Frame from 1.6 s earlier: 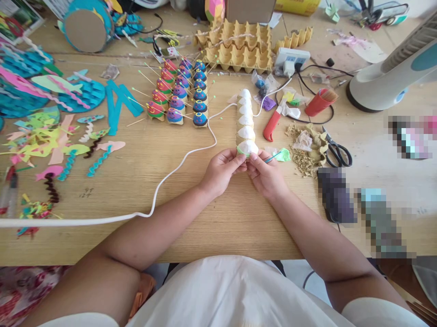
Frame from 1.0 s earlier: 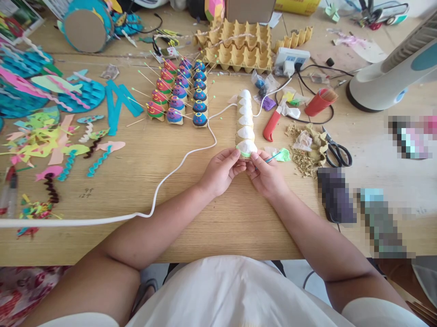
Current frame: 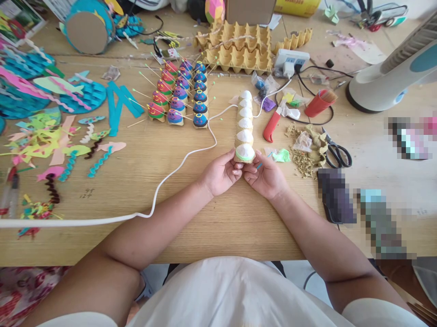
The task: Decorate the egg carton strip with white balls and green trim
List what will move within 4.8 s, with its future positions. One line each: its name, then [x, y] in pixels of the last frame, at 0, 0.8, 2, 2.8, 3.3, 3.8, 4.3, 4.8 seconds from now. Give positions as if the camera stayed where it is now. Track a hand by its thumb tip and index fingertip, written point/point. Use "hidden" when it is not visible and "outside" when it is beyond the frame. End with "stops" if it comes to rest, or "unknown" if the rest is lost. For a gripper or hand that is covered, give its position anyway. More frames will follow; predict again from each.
thin teal stick tool: [261, 164] [265, 160] [272, 158] [272, 158] [271, 158] [266, 162] [263, 164] [263, 164]
left hand: [239, 147]/[241, 152] [244, 148]/[242, 153] [245, 150]/[245, 154] [247, 155]/[245, 155] [247, 154]/[245, 155] [241, 146]/[244, 154] [234, 143]/[240, 152] [236, 143]/[241, 153]

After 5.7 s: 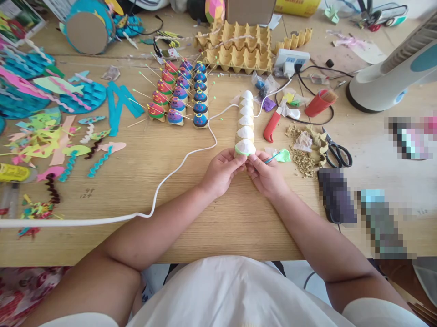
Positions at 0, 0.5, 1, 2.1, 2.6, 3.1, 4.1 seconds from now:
thin teal stick tool: [271, 157] [270, 158] [270, 158] [269, 159] [270, 157] [255, 164] hidden
left hand: [248, 155]/[245, 155] [248, 154]/[242, 158] [249, 155]/[247, 155] [237, 144]/[242, 153] [235, 144]/[238, 151] [230, 161]/[226, 145] [232, 161]/[232, 145]
right hand: [250, 155]/[249, 158] [247, 156]/[247, 160] [251, 155]/[250, 158] [254, 149]/[249, 157] [247, 158]/[248, 158] [245, 162]/[249, 168] [274, 154]/[273, 149]

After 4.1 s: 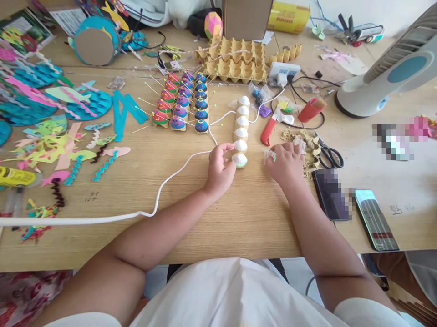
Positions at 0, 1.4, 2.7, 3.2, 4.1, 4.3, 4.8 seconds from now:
thin teal stick tool: hidden [265, 165] hidden hidden [271, 164] [272, 162] [277, 156]
plastic bag of green clay: [272, 157] [258, 165] [257, 165] [256, 165] [257, 160] [258, 158] [263, 156]
left hand: [233, 163]/[232, 148] [246, 162]/[243, 160] [249, 165]/[248, 165] [248, 166]/[248, 159] [246, 162]/[242, 162] [246, 162]/[242, 163] [244, 160]/[248, 159]
right hand: [271, 157]/[270, 152] [258, 158]/[252, 159] [247, 173]/[246, 154] [243, 168]/[248, 156] [248, 165]/[252, 153] [250, 163]/[252, 152] [259, 157]/[261, 146]

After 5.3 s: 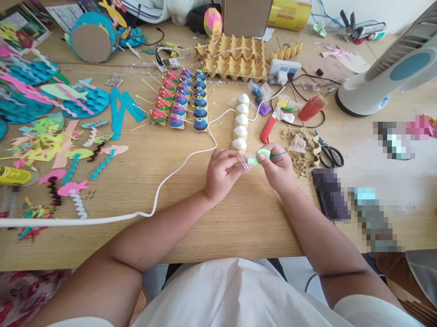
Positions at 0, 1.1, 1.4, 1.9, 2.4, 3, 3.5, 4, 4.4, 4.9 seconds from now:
thin teal stick tool: [277, 155] [276, 159] [278, 159] [272, 161] [272, 159] [279, 152] [269, 159] stops
plastic bag of green clay: [259, 156] [260, 156] [262, 157] [258, 163] [257, 162] [261, 150] [253, 154] [251, 156] [249, 155] [255, 157]
small strip of green clay: hidden [238, 163] [239, 164] [240, 165] [234, 157] [227, 148] [228, 146] [234, 150] stops
left hand: [250, 165]/[249, 160] [249, 163]/[250, 156] [251, 165]/[251, 156] [253, 167]/[251, 159] [249, 165]/[248, 161] [235, 155]/[230, 144] [247, 163]/[231, 141] [247, 164]/[235, 144] stops
right hand: [258, 154]/[259, 157] [255, 160]/[263, 159] [257, 160]/[265, 161] [254, 164]/[255, 157] [250, 165]/[256, 159] [260, 151]/[260, 143] [250, 159]/[250, 148] [245, 162]/[248, 150] [252, 160]/[252, 149] [247, 161]/[247, 161]

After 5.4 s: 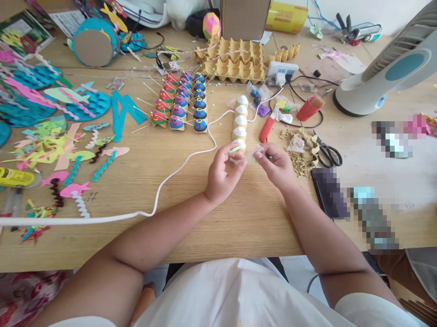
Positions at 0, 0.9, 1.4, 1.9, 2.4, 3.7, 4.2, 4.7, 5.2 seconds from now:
thin teal stick tool: [270, 157] [266, 178] [262, 181] [266, 176] [269, 172] [272, 167] [272, 165] [268, 167] [265, 168]
small strip of green clay: [236, 149] [245, 164] [244, 168] [249, 165] [249, 165] [242, 163] [247, 159] [249, 160] [245, 159]
left hand: [246, 162]/[238, 145] [232, 157]/[245, 166] [228, 158]/[248, 170] [230, 162]/[251, 173] [253, 169]/[254, 161] [250, 165]/[251, 157] [245, 159]/[246, 156] [246, 160]/[247, 160] [248, 162]/[248, 155]
right hand: [254, 152]/[254, 158] [245, 169]/[242, 160] [240, 171]/[239, 166] [246, 167]/[246, 165] [253, 159]/[254, 174] [249, 158]/[249, 171] [254, 155]/[249, 167] [262, 152]/[251, 167] [248, 161]/[250, 169]

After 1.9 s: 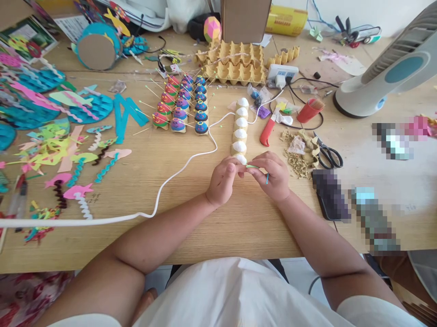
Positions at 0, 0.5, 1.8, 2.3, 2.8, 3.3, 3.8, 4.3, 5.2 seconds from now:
thin teal stick tool: [267, 178] [269, 174] [272, 169] [272, 167] [269, 169] [266, 170] [264, 171] [261, 171] [261, 154]
small strip of green clay: [250, 167] [249, 167] [243, 165] [247, 161] [249, 162] [245, 161] [249, 162] [249, 164] [246, 147]
left hand: [231, 164]/[252, 175] [254, 171]/[255, 163] [251, 168]/[251, 159] [245, 161]/[246, 158] [247, 162]/[247, 162] [248, 164]/[248, 157] [247, 164]/[251, 160] [248, 167]/[250, 160] [250, 149]/[247, 146]
right hand: [247, 170]/[246, 167] [254, 162]/[255, 176] [250, 160]/[250, 173] [254, 157]/[250, 169] [262, 155]/[252, 169] [248, 163]/[250, 171] [249, 163]/[248, 169] [249, 165]/[245, 167] [251, 143]/[246, 154]

